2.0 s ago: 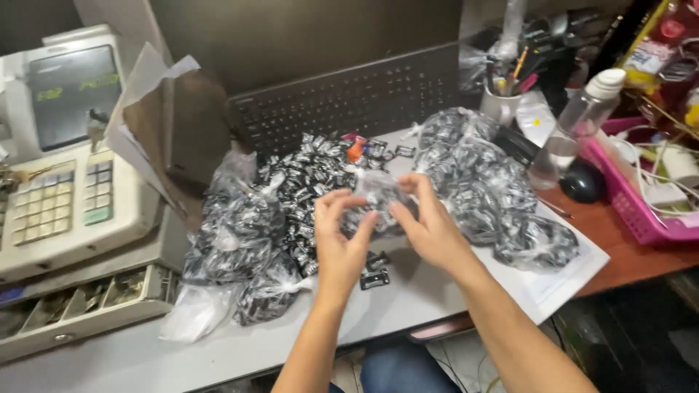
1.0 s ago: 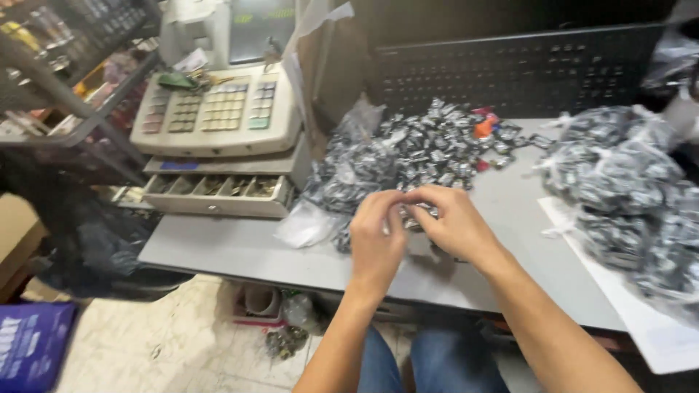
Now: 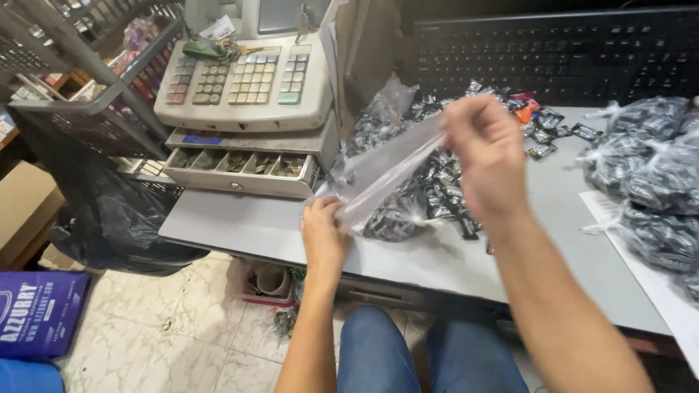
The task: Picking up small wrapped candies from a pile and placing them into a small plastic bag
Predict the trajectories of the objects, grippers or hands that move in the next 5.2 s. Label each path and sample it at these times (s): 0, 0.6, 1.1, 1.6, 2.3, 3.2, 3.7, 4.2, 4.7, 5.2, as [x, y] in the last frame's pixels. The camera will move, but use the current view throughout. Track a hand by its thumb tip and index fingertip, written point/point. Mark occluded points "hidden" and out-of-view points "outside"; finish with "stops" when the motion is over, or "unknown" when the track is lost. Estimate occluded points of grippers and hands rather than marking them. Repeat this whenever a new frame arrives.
small clear plastic bag: [388, 169] [504, 171] [488, 132] [496, 155] [449, 81] [484, 128] [512, 136] [501, 133] [505, 136] [518, 104]
black wrapped candy: hidden hidden hidden hidden hidden [561, 107] [532, 106] hidden hidden hidden
left hand: [338, 223]/[344, 209] [491, 143]/[476, 122] [450, 119]/[429, 110] [511, 139]/[485, 152] [422, 84]/[444, 86] [460, 107]/[476, 97] [500, 129]/[499, 94] [491, 126]/[484, 99] [503, 139]/[494, 97] [515, 120]/[506, 73]
right hand: [449, 109]/[450, 121] [494, 145]/[504, 123] [545, 134]/[556, 109] [480, 157]/[502, 126] [465, 100]/[488, 73] [540, 113]/[546, 100] [529, 107]/[527, 97] [540, 143]/[536, 133] [558, 130]/[554, 110] [574, 89]/[590, 64]

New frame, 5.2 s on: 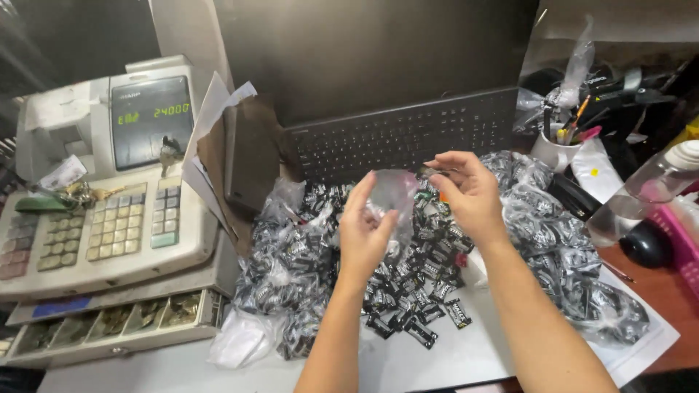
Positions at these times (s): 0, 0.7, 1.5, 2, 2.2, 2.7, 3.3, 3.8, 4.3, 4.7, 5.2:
small clear plastic bag: [392, 203] [379, 177] [392, 202] [393, 204] [387, 200] [369, 190] [384, 203] [391, 207] [386, 193] [394, 197] [387, 193]
black wrapped candy: hidden hidden [448, 209] [431, 181] [408, 190] hidden hidden hidden hidden hidden hidden
black wrapped candy: hidden hidden hidden hidden hidden hidden [427, 225] [400, 206] hidden hidden hidden
left hand: [395, 214]/[375, 176] [385, 183]/[349, 139] [394, 220]/[377, 178] [393, 222]/[379, 181] [389, 217]/[372, 174] [371, 206]/[345, 168] [383, 213]/[363, 173] [401, 226]/[391, 183] [386, 209]/[358, 172] [394, 212]/[367, 175] [388, 209]/[360, 172]
right hand: [433, 178]/[437, 157] [433, 216]/[429, 213] [444, 228]/[442, 207] [437, 193]/[435, 184] [415, 199]/[410, 190] [436, 214]/[428, 202] [425, 243]/[425, 227] [394, 216]/[395, 199] [429, 182]/[423, 173] [436, 229]/[427, 219] [442, 207]/[437, 173]

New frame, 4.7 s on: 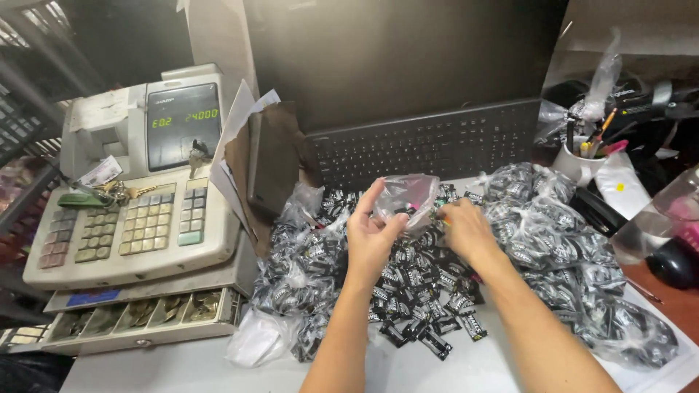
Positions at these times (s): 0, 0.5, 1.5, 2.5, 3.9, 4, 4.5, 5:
black wrapped candy: hidden hidden hidden [458, 239] [440, 194] [422, 199] hidden hidden
black wrapped candy: hidden hidden hidden hidden hidden hidden [452, 218] [468, 198]
left hand: [407, 217]/[381, 180] [401, 214]/[374, 177] [410, 221]/[389, 178] [398, 214]/[375, 174] [415, 230]/[400, 185] [416, 229]/[402, 185] [419, 222]/[396, 173] [410, 222]/[389, 176]
right hand: [449, 236]/[440, 226] [456, 214]/[451, 180] [468, 257]/[457, 239] [487, 259]/[462, 246] [435, 207]/[458, 205] [425, 203]/[439, 202] [455, 231]/[454, 225] [444, 195]/[449, 191]

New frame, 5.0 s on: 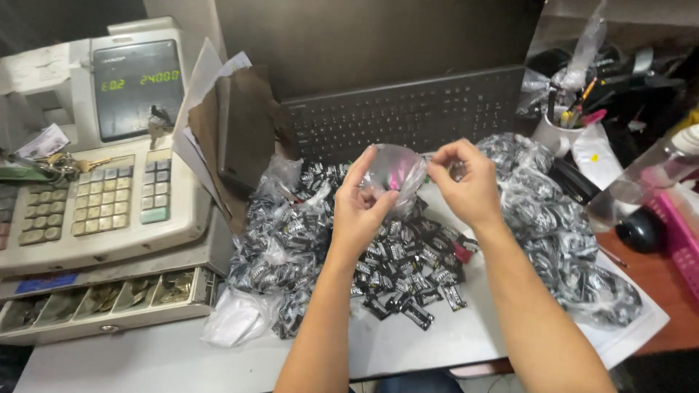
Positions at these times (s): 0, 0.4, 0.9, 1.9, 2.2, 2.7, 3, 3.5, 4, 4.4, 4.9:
small clear plastic bag: [393, 178] [385, 171] [398, 181] [400, 187] [370, 180] [369, 175] [371, 171] [380, 173] [393, 183] [391, 171] [392, 176]
black wrapped candy: hidden hidden hidden hidden hidden hidden hidden [419, 209] [408, 173] hidden hidden
left hand: [395, 195]/[373, 147] [384, 191]/[360, 148] [405, 203]/[388, 157] [412, 209]/[397, 163] [367, 193]/[341, 157] [374, 187]/[340, 156] [379, 189]/[347, 153] [384, 192]/[353, 153] [399, 203]/[381, 159] [388, 194]/[367, 153] [388, 195]/[367, 154]
right hand: [429, 166]/[434, 163] [427, 215]/[420, 212] [415, 165]/[405, 144] [420, 170]/[401, 158] [402, 235]/[415, 221] [424, 209]/[424, 204] [415, 221]/[415, 203] [416, 229]/[409, 208] [411, 181]/[411, 158] [473, 166]/[465, 145] [450, 185]/[440, 189]

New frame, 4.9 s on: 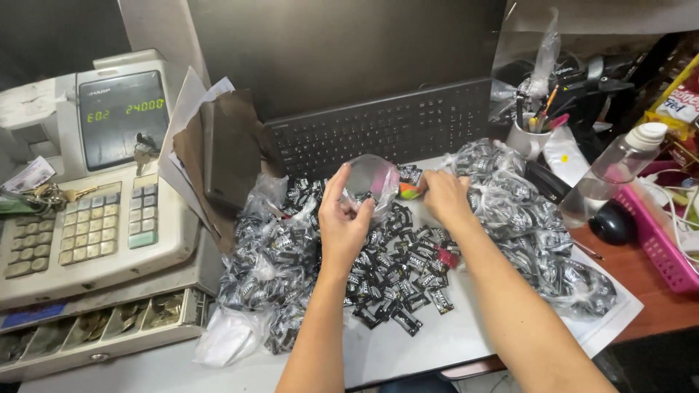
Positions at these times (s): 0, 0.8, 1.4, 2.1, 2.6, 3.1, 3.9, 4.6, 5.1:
small clear plastic bag: [370, 186] [368, 183] [366, 188] [359, 185] [353, 187] [356, 191] [362, 189] [363, 192] [354, 186]
black wrapped candy: hidden hidden hidden hidden hidden hidden [411, 187] [378, 177] hidden
left hand: [368, 204]/[346, 166] [366, 203]/[344, 166] [365, 205]/[343, 167] [355, 200]/[334, 164] [352, 201]/[326, 164] [352, 203]/[329, 168] [359, 206]/[338, 167] [366, 207]/[344, 169] [354, 202]/[332, 165]
right hand: [430, 192]/[421, 195] [424, 227]/[417, 216] [419, 221]/[411, 206] [416, 206]/[417, 198] [415, 190]/[401, 172] [409, 208]/[403, 206] [415, 210]/[409, 197] [377, 183]/[382, 167] [411, 187]/[411, 180]

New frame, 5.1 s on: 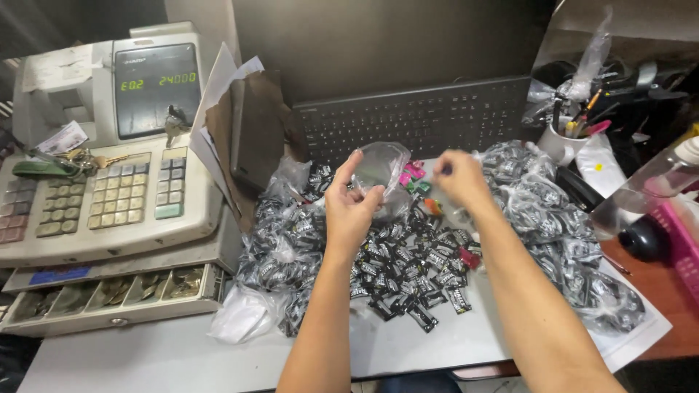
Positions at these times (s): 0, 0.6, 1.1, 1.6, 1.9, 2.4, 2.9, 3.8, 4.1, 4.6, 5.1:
small clear plastic bag: [381, 176] [374, 174] [386, 181] [382, 177] [387, 183] [381, 182] [382, 185] [370, 179] [379, 182] [383, 192] [392, 200]
black wrapped candy: hidden [413, 210] [403, 168] hidden hidden hidden hidden hidden hidden hidden hidden
black wrapped candy: hidden hidden hidden [430, 183] [382, 178] hidden hidden hidden hidden hidden hidden
black wrapped candy: hidden hidden hidden hidden hidden [414, 212] [382, 174] hidden hidden hidden hidden
black wrapped candy: hidden hidden hidden hidden hidden hidden hidden [395, 222] [394, 180] [381, 184] hidden
left hand: [380, 192]/[360, 153] [372, 188]/[351, 151] [388, 193]/[375, 151] [375, 191]/[361, 152] [382, 192]/[370, 153] [370, 190]/[356, 154] [371, 192]/[369, 154] [350, 189]/[350, 152] [353, 190]/[361, 154] [364, 181]/[372, 160] [387, 189]/[394, 183]
right hand: [435, 183]/[436, 176] [417, 238]/[409, 222] [399, 174]/[402, 155] [428, 202]/[425, 198] [405, 180]/[402, 173] [414, 233]/[413, 218] [389, 183]/[388, 173] [398, 243]/[394, 229] [392, 188]/[409, 183] [384, 176]/[404, 174] [423, 154]/[439, 148]

